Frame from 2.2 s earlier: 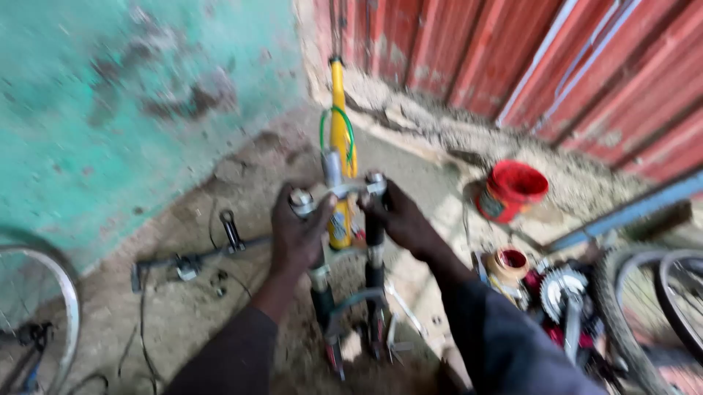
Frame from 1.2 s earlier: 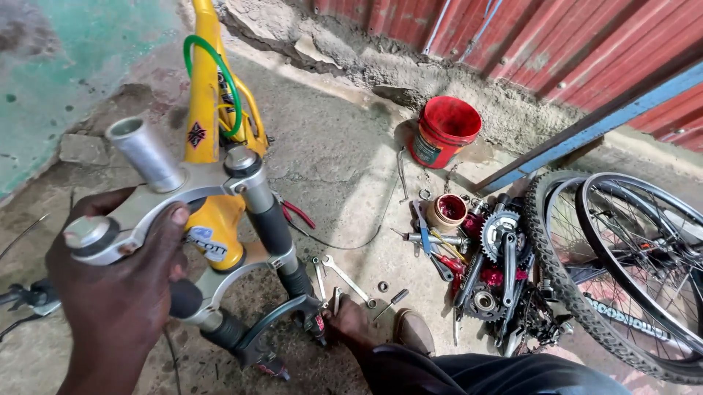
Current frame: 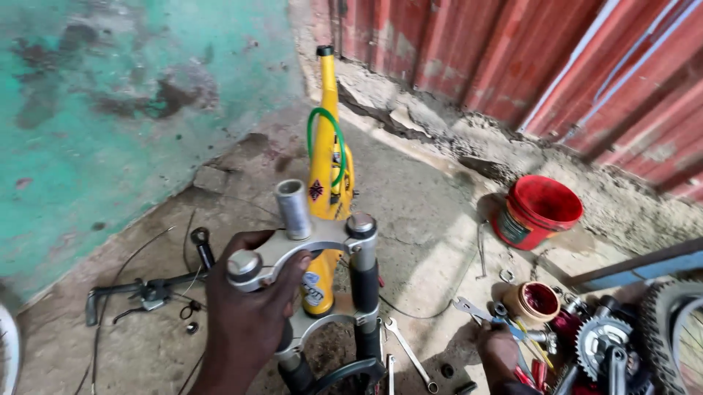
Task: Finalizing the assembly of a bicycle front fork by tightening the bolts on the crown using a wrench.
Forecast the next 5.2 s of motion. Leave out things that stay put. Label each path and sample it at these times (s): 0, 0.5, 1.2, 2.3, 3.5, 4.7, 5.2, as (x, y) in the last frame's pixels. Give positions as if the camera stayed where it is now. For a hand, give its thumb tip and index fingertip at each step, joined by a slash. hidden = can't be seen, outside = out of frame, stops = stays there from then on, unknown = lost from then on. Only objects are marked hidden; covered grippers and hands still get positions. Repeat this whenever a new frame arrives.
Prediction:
yellow bicycle frame with suspension fork: (319, 280) (310, 309) (292, 356) (322, 287) (312, 341) (309, 339) (313, 333)
hammer-like metal stem tube: (525, 334) (464, 384) hidden hidden hidden hidden hidden
blue-handled adjustable wrench: (489, 318) (482, 369) stops
left hand: (304, 266)/(282, 244) (309, 278)/(281, 261) (251, 307)/(282, 309) (242, 289)/(277, 293) (236, 292)/(270, 293) (208, 293)/(270, 283) (229, 295)/(274, 286)
right hand: (486, 348)/(491, 347) (441, 379)/(445, 361) outside outside outside outside outside

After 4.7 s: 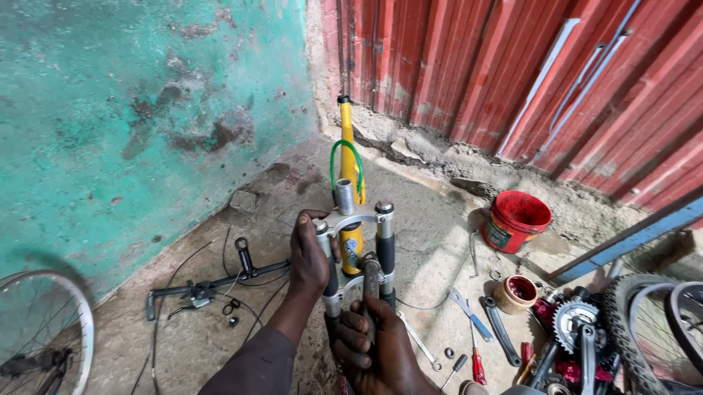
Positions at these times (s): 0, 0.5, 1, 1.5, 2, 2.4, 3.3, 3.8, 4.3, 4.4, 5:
hammer-like metal stem tube: (371, 291) (359, 297) (375, 265) (396, 321) (397, 236) (385, 233) (421, 222) (422, 237) (421, 232) (390, 258) (373, 287)
left hand: (299, 217)/(328, 219) (310, 217)/(331, 219) (299, 221)/(329, 220) (328, 225)/(323, 216) (329, 224)/(327, 219) (333, 225)/(329, 220) (330, 224)/(332, 222) (323, 222)/(332, 224) (325, 223)/(332, 225) (323, 222)/(333, 224) (299, 219)/(328, 227)
right hand: (369, 294)/(359, 303) (361, 309)/(343, 321) (368, 287)/(351, 293) (384, 328)/(373, 331) (398, 280)/(398, 263) (409, 277)/(398, 236) (435, 254)/(433, 230) (438, 256)/(428, 241) (404, 284)/(408, 269) (387, 304)/(380, 296) (385, 308)/(360, 316)

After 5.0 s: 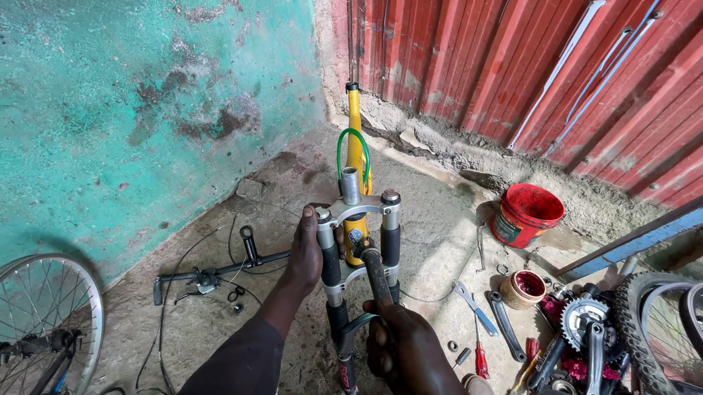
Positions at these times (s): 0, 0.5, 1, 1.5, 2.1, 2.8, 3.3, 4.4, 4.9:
yellow bicycle frame with suspension fork: (356, 236) (356, 239) (355, 235) (357, 239) (356, 237) (348, 231) (344, 207) (343, 201) (348, 210)
hammer-like metal stem tube: (377, 280) (382, 272) (382, 270) (385, 264) (459, 203) (404, 197) (412, 162) (412, 159) (418, 167)
left hand: (303, 208)/(333, 217) (304, 208)/(333, 221) (304, 206)/(330, 216) (304, 208)/(331, 229) (327, 221)/(331, 231) (320, 216)/(333, 242) (301, 175)/(323, 210) (287, 169)/(328, 193) (328, 180)/(327, 181)
right hand: (389, 302)/(363, 308) (393, 291)/(366, 297) (391, 294)/(366, 301) (398, 285)/(367, 296) (446, 229)/(446, 226) (386, 206)/(381, 218) (388, 181)/(386, 192) (389, 171)/(384, 189) (398, 184)/(386, 200)

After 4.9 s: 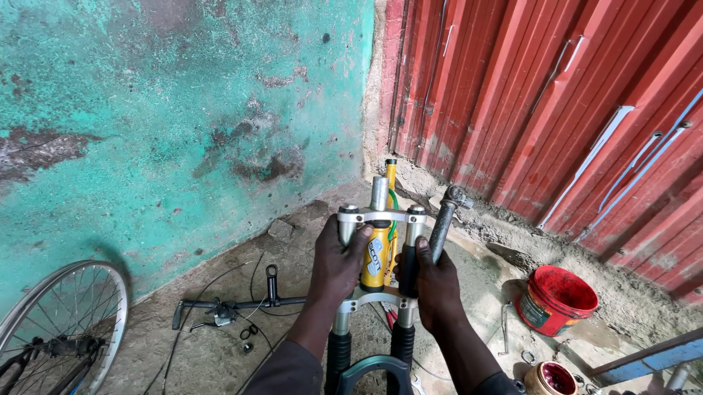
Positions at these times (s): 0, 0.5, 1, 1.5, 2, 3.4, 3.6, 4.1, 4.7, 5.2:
yellow bicycle frame with suspension fork: (376, 257) (369, 289) (368, 323) (367, 334) (367, 323) (381, 302) (383, 304) (385, 304) (378, 297) (386, 317)
hammer-like metal stem tube: (442, 228) (435, 256) (413, 291) (407, 297) (434, 264) (419, 237) (416, 242) (417, 242) (485, 200) (454, 269)
left hand: (362, 228)/(361, 229) (351, 266)/(352, 255) (346, 299)/(347, 286) (366, 346)/(344, 327) (379, 327)/(367, 310) (403, 299)/(394, 284) (405, 297)/(398, 287) (408, 300)/(397, 295) (401, 284)/(388, 265) (407, 322)/(394, 291)
right hand: (422, 241)/(410, 254) (421, 279)/(404, 284) (404, 331)/(391, 325) (402, 336)/(391, 336) (433, 299)/(426, 295) (443, 242)/(435, 223) (440, 244)/(442, 243) (452, 252)/(459, 252) (452, 235)/(452, 237) (421, 303)/(428, 295)

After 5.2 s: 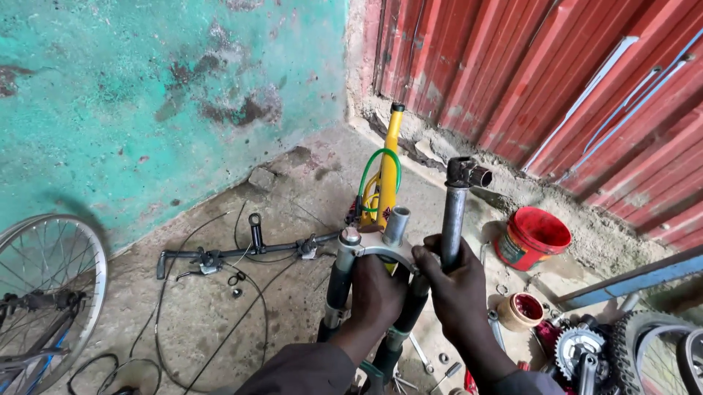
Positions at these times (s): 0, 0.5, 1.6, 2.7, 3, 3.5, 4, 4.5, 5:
yellow bicycle frame with suspension fork: (380, 269) (379, 280) (421, 282) (401, 278) (388, 276) (369, 276) (410, 285) (417, 287) (413, 279)
hammer-like metal stem tube: (454, 217) (452, 221) (488, 209) (466, 210) (456, 223) (455, 225) (542, 175) (519, 168) (492, 137)
left hand: (401, 272)/(387, 241) (366, 259)/(350, 261) (412, 268)/(407, 253) (374, 245)/(379, 241) (353, 241)/(357, 239) (328, 233)/(337, 236) (389, 239)/(393, 243) (396, 238)/(403, 246) (380, 231)/(402, 239)
right hand: (418, 253)/(425, 245) (420, 244)/(422, 246) (485, 224)/(463, 241) (464, 229)/(443, 238) (446, 241)/(433, 259) (439, 253)/(432, 258) (530, 138)/(515, 170) (487, 146)/(488, 180) (460, 110)/(455, 150)

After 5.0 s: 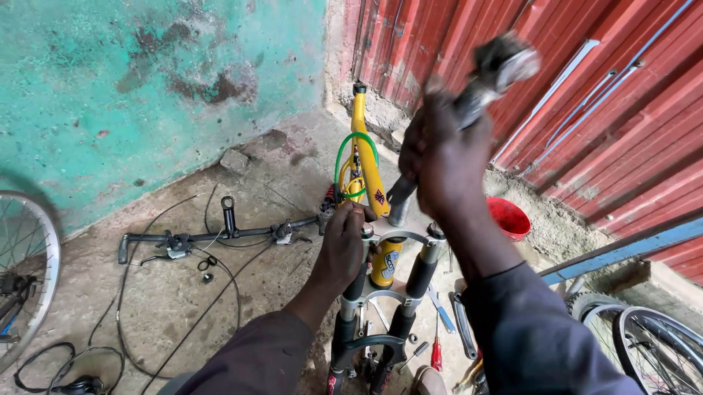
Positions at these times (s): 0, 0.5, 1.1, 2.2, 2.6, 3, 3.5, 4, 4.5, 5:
yellow bicycle frame with suspension fork: (384, 259) (374, 260) (379, 262) (357, 261) (337, 263) (321, 251) (326, 233) (328, 234) (324, 248) (326, 263)
hammer-like metal stem tube: (461, 115) (413, 159) (496, 177) (420, 266) (383, 262) (358, 258) (363, 237) (366, 235) (365, 245) (369, 260)
left hand: (354, 212)/(375, 221) (349, 213)/(370, 222) (345, 206)/(367, 220) (325, 210)/(328, 204) (355, 221)/(364, 202) (322, 200)/(326, 183) (314, 173)/(324, 165) (343, 190)/(351, 172) (345, 203)/(346, 196) (354, 226)/(357, 204)
right hand: (432, 88)/(426, 128) (395, 135)/(391, 172) (468, 137)/(452, 170) (397, 239)/(384, 249) (362, 240)/(350, 245) (338, 243)/(334, 243) (340, 225)/(335, 239) (346, 223)/(341, 233) (345, 234)/(340, 238) (354, 247)/(339, 260)

